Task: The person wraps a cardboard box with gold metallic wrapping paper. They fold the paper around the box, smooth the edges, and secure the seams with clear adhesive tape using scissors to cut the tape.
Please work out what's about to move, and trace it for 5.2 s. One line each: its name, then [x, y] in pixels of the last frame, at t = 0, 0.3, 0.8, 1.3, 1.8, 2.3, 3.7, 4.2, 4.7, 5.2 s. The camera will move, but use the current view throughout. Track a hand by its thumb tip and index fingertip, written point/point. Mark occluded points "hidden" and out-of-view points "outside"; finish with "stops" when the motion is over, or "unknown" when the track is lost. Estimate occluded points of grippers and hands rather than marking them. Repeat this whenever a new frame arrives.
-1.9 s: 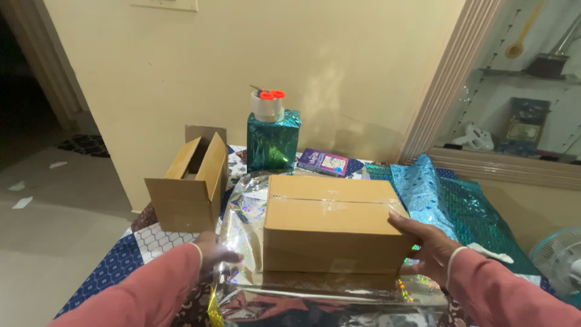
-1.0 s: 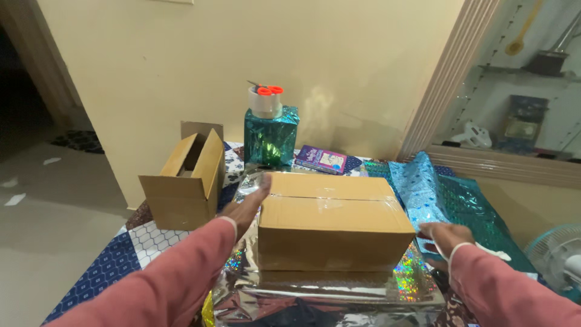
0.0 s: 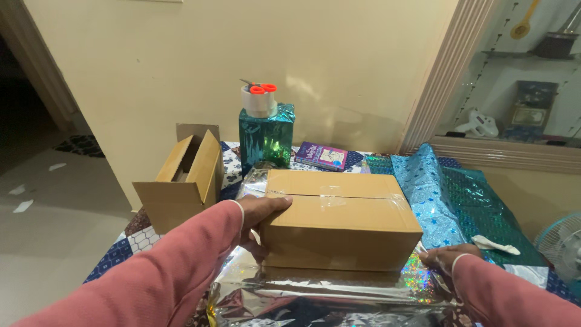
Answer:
taped brown cardboard box: [338, 220] [332, 219] [329, 220] [325, 225] [325, 225] [325, 225] [325, 225] [325, 225] hidden hidden
gold metallic wrapping paper: [330, 287] [327, 287] [329, 288] [331, 288] [332, 286] [331, 289] [337, 297] [330, 245] [333, 216] [328, 204]
left hand: [290, 199]/[279, 216] [283, 200]/[277, 219] [279, 196]/[279, 217] [263, 266]/[228, 231] [230, 284]/[213, 277] [215, 283]/[214, 284] outside/[223, 316] [190, 219]/[213, 204] [222, 194]/[221, 188] [219, 159]/[213, 171]
right hand: [422, 253]/[428, 255] [424, 256]/[429, 257] [426, 255]/[431, 259] [424, 255]/[428, 257] [441, 276]/[451, 286] [454, 320]/[447, 306] [510, 320]/[492, 275] [533, 266]/[490, 222] [491, 188]/[487, 190] [449, 167]/[446, 175]

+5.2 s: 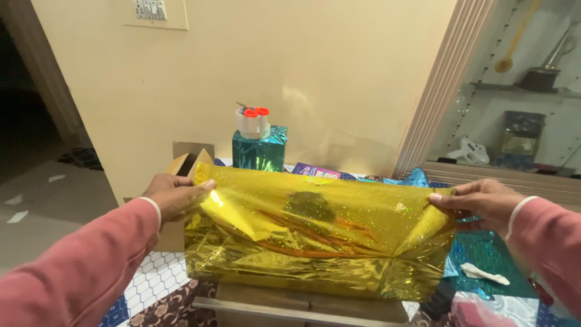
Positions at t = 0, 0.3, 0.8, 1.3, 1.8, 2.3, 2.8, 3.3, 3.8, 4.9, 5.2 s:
left hand: [213, 183]/[207, 195] [222, 188]/[216, 199] [235, 203]/[230, 212] [238, 209]/[232, 224] [230, 198]/[246, 220] [241, 211]/[245, 225] [238, 210]/[244, 220] [236, 213]/[242, 222] [235, 206]/[238, 217] [298, 213]/[288, 203] [301, 208]/[292, 203]
right hand: [438, 198]/[436, 205] [426, 201]/[428, 207] [416, 225]/[419, 233] [410, 225]/[414, 233] [421, 214]/[414, 223] [412, 214]/[400, 223] [414, 221]/[402, 232] [417, 214]/[408, 224] [420, 211]/[419, 217] [362, 208]/[363, 202] [381, 194]/[379, 190]

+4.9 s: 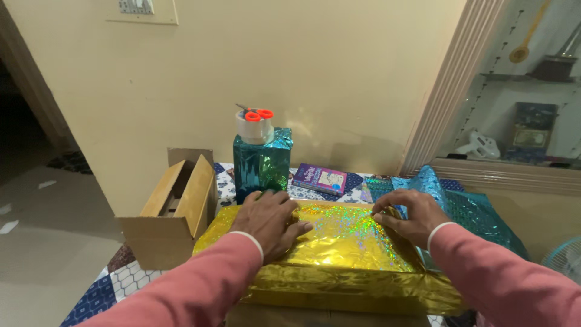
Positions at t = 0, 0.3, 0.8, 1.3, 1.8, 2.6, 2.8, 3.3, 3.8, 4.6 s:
gold metallic wrapping paper: [334, 254] [332, 252] [332, 266] [334, 262] [333, 256] [324, 244] [323, 242] [323, 240] [323, 247] [327, 251]
left hand: [309, 227]/[296, 215] [310, 221]/[300, 214] [309, 218]/[299, 211] [310, 220]/[298, 215] [309, 212]/[301, 209] [253, 186]/[256, 177] [257, 180]/[266, 143] [247, 171]/[251, 167] [234, 184]/[243, 180] [227, 196]/[240, 192]
right hand: [377, 219]/[378, 211] [396, 200]/[392, 195] [404, 226]/[407, 228] [407, 210]/[402, 205] [384, 175]/[381, 177] [430, 190]/[424, 191] [439, 197]/[440, 195] [445, 190]/[443, 184] [453, 194]/[450, 187] [455, 198]/[451, 190]

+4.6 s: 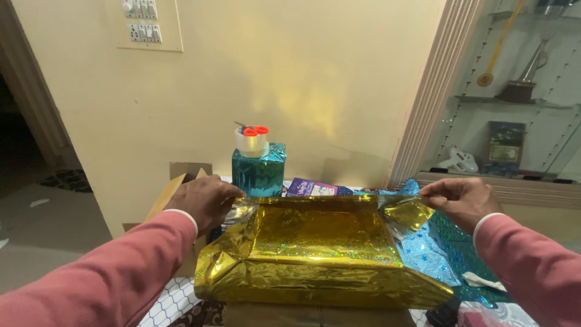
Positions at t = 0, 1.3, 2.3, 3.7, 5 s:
gold metallic wrapping paper: [320, 250] [327, 253] [330, 252] [327, 261] [315, 256]
left hand: [230, 200]/[241, 197] [271, 206]/[273, 202] [279, 206]/[276, 204] [323, 234]/[316, 231] [65, 323]/[76, 312]
right hand: [430, 200]/[427, 194] [428, 209]/[419, 192] [410, 210]/[416, 210] [515, 307]/[508, 302] [387, 211]/[380, 205]

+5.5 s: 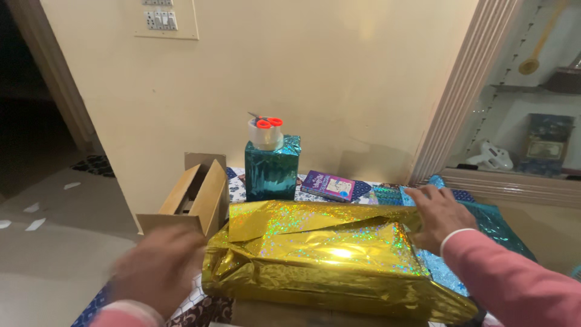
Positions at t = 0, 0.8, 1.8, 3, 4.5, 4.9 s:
gold metallic wrapping paper: [327, 254] [345, 252] [344, 256] [350, 256] [340, 253] [340, 252]
left hand: [197, 256]/[204, 233] [334, 279]/[336, 262] [332, 276]/[333, 256] [344, 275]/[337, 262] [339, 271]/[310, 260] [340, 269]/[314, 256]
right hand: [411, 236]/[406, 191] [405, 184]/[401, 176] [418, 219]/[412, 214] [380, 222]/[373, 213] [410, 240]/[395, 217] [422, 251]/[410, 230]

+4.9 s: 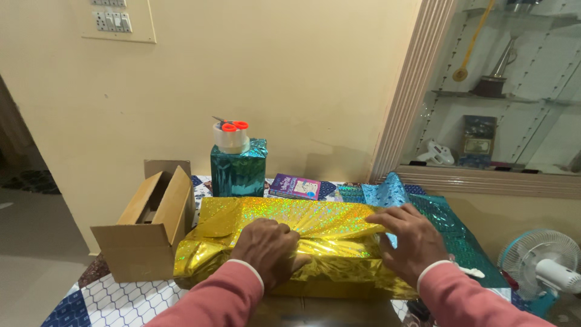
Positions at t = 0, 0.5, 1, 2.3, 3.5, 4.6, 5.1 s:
gold metallic wrapping paper: [309, 245] [308, 245] [301, 245] [301, 247] [295, 245] [303, 249] [297, 252]
left hand: [309, 261]/[285, 251] [311, 264]/[291, 246] [292, 256]/[275, 254] [286, 262]/[278, 230] [253, 255]/[256, 245] [266, 251]/[254, 246] [251, 265]/[246, 264]
right hand: [381, 237]/[370, 218] [351, 253]/[347, 249] [352, 256]/[345, 244] [355, 265]/[360, 223] [362, 260]/[353, 233] [396, 275]/[382, 234] [371, 236]/[360, 211]

